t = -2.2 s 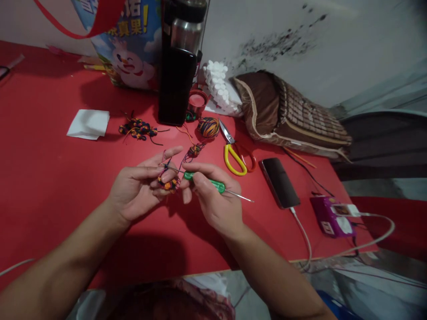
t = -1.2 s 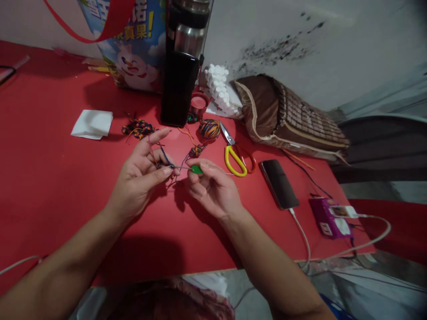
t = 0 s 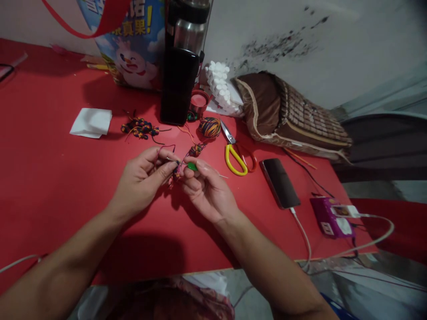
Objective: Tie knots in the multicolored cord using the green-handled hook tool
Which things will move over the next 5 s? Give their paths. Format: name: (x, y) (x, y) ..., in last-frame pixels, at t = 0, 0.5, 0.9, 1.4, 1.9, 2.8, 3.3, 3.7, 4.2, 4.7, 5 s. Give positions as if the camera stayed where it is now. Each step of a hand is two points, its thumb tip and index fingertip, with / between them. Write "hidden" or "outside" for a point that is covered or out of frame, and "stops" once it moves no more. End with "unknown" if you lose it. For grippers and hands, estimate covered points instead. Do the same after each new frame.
green-handled hook tool: (192, 167) (194, 170) (194, 166) (197, 167) (199, 180) (191, 189) (194, 190) (203, 190) (209, 197) (222, 156) (214, 186)
multicolored knotted cord piece with loops: (177, 172) (175, 172) (171, 168) (171, 168) (171, 168) (168, 168) (157, 164) (168, 162) (180, 172) (177, 177) (172, 171)
left hand: (180, 161)/(177, 164) (186, 165)/(177, 166) (179, 163)/(175, 157) (182, 163)/(178, 164) (173, 157)/(177, 163) (173, 166)/(175, 174) (161, 159)/(161, 168) (168, 164)/(167, 175) (176, 178)/(177, 187) (184, 182)/(181, 186) (179, 167)/(174, 170)
right hand: (192, 161)/(187, 160) (194, 164)/(186, 161) (196, 161)/(189, 157) (200, 161)/(190, 158) (185, 177)/(183, 161) (180, 183)/(174, 168) (180, 185)/(176, 169) (189, 181)/(181, 173) (182, 178)/(186, 189) (205, 156)/(205, 164) (188, 180)/(189, 177)

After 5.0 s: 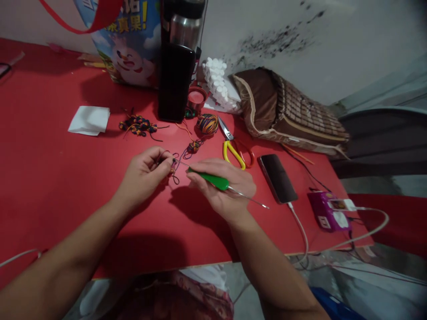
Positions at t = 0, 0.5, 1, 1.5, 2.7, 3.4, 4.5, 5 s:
green-handled hook tool: (210, 180) (208, 162) (209, 158) (219, 166) (218, 177) (217, 172) (204, 162) (202, 169)
left hand: (177, 163)/(171, 165) (178, 163)/(174, 158) (178, 163)/(175, 158) (176, 164)/(171, 160) (180, 163)/(172, 166) (180, 166)/(175, 164) (176, 154)/(173, 156) (171, 151)/(173, 154)
right hand: (185, 174)/(186, 171) (198, 157)/(192, 153) (204, 156)/(199, 150) (206, 164)/(204, 158) (200, 173)/(192, 166) (200, 168)/(193, 163) (195, 157)/(191, 152) (190, 168)/(188, 156)

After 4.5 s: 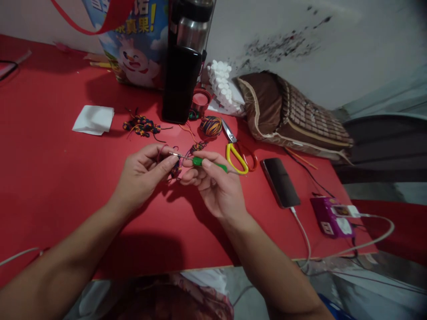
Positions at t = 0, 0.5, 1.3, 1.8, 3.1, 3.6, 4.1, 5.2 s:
green-handled hook tool: (209, 165) (207, 172) (201, 179) (195, 165) (194, 165) (193, 178) (190, 165) (200, 165)
multicolored knotted cord piece with loops: (174, 167) (172, 164) (167, 157) (164, 159) (165, 159) (174, 175) (172, 164) (161, 157)
left hand: (181, 157)/(177, 158) (176, 153)/(178, 156) (176, 155)/(172, 138) (177, 161)/(169, 125) (173, 158)/(165, 120) (185, 178)/(183, 129) (186, 163)/(177, 158) (176, 159)/(168, 154)
right hand: (200, 160)/(196, 155) (194, 171)/(194, 159) (191, 179)/(185, 161) (202, 162)/(190, 154) (200, 165)/(187, 156) (195, 167)/(179, 177) (194, 160)/(183, 156) (202, 166)/(194, 155)

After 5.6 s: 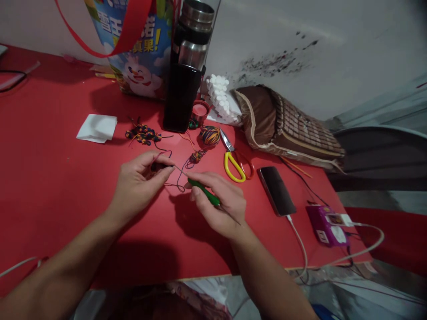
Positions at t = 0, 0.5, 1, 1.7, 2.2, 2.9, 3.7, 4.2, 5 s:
green-handled hook tool: (206, 193) (217, 184) (210, 187) stops
left hand: (173, 169)/(174, 165) (172, 163)/(168, 156) (171, 163)/(172, 160) (171, 163)/(172, 162) (170, 164)/(171, 162) (172, 166)/(173, 162) (171, 166)/(173, 163) stops
right hand: (194, 189)/(182, 177) (205, 179)/(202, 165) (199, 182)/(195, 172) (196, 183)/(193, 174) stops

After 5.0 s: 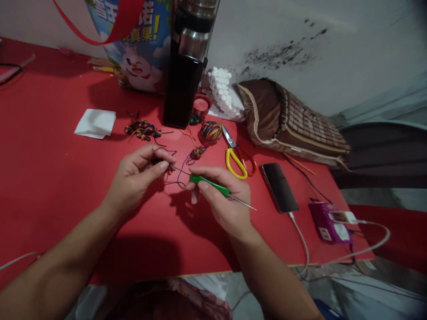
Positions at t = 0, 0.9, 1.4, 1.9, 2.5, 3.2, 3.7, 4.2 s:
green-handled hook tool: (209, 185) (222, 180) (211, 188) (210, 187) (210, 186) (201, 191) (207, 189) (205, 189)
multicolored knotted cord piece with loops: (166, 166) (168, 163) (176, 172) stops
left hand: (173, 161)/(173, 161) (175, 159)/(173, 154) (180, 171)/(186, 171) (179, 174)/(188, 172) (180, 173)/(185, 169) (183, 179)/(189, 167) (183, 177)/(183, 164) (180, 176)/(186, 168)
right hand: (195, 181)/(192, 171) (232, 164)/(215, 169) (190, 176)/(190, 175) (189, 176)/(190, 176) (190, 176)/(190, 175) (191, 179)/(190, 182) (191, 179)/(187, 176) (188, 178)/(185, 176)

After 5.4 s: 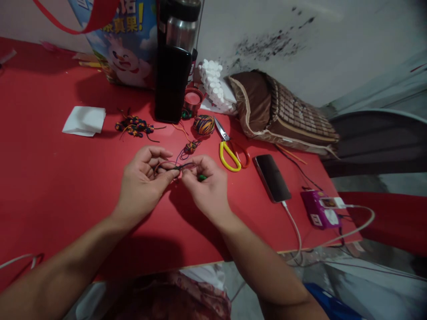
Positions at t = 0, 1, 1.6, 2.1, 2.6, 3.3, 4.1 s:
green-handled hook tool: (202, 178) (205, 173) (203, 176) (227, 166) (214, 164) (210, 169) (209, 172)
multicolored knotted cord piece with loops: (175, 171) (177, 172) (176, 174) (168, 173) (165, 173) (163, 178) (163, 178)
left hand: (179, 172)/(169, 156) (186, 169)/(170, 165) (184, 172)/(176, 166) (168, 165)/(166, 156) (171, 165)/(167, 163) (168, 171)/(166, 169) (171, 171)/(170, 169)
right hand: (183, 170)/(185, 169) (180, 165)/(184, 167) (183, 170)/(185, 171) (272, 129)/(214, 152) (251, 134)/(207, 159) (254, 140)/(200, 165) (249, 143)/(201, 167)

